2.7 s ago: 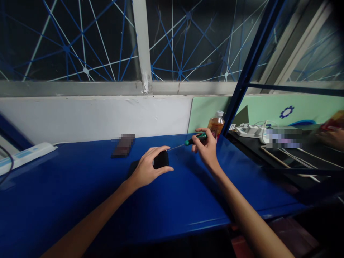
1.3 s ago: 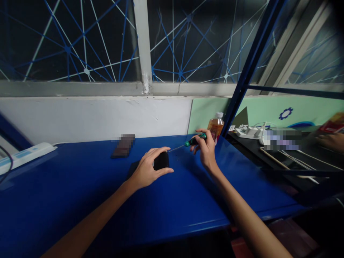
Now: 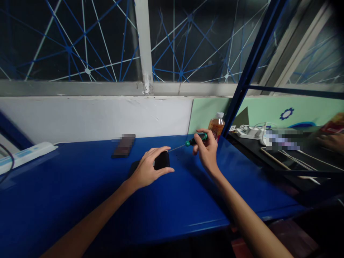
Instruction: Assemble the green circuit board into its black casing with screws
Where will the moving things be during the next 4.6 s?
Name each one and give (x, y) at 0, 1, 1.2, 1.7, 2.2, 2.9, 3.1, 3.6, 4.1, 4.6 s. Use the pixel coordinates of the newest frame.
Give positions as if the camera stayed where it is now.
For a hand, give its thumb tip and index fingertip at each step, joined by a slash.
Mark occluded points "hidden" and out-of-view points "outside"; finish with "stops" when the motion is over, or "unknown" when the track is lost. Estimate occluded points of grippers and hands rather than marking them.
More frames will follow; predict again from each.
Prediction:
black casing: (153, 164) (152, 163) (152, 165) (149, 169) stops
left hand: (173, 169)/(171, 149) (172, 170)/(169, 148) (173, 171)/(170, 148) (175, 181)/(175, 157) (175, 182)/(174, 157) (168, 166)/(170, 160) (169, 167)/(169, 165) (169, 166)/(169, 167) (172, 182)/(174, 158) (172, 181)/(175, 160)
right hand: (196, 135)/(197, 132) (195, 135)/(198, 127) (194, 134)/(198, 129) (191, 138)/(193, 131) (188, 140)/(190, 137) (192, 136)/(194, 137) (190, 136)/(193, 138) (189, 137)/(191, 138) (195, 136)/(196, 138) (195, 135)/(196, 137)

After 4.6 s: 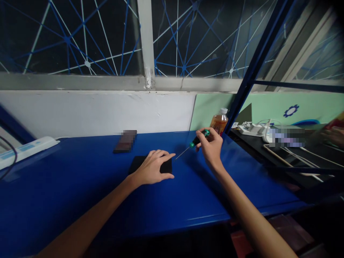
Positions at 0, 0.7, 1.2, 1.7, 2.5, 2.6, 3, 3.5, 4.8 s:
black casing: (151, 166) (158, 156) stops
left hand: (174, 176)/(177, 155) (174, 163)/(173, 142) stops
right hand: (198, 131)/(199, 133) (202, 128)/(203, 130) (205, 129)/(205, 128) (204, 134)/(205, 126) (201, 131)/(205, 126) (201, 130)/(205, 127) (202, 130)/(205, 127) (199, 128)/(205, 129) (198, 131)/(204, 125)

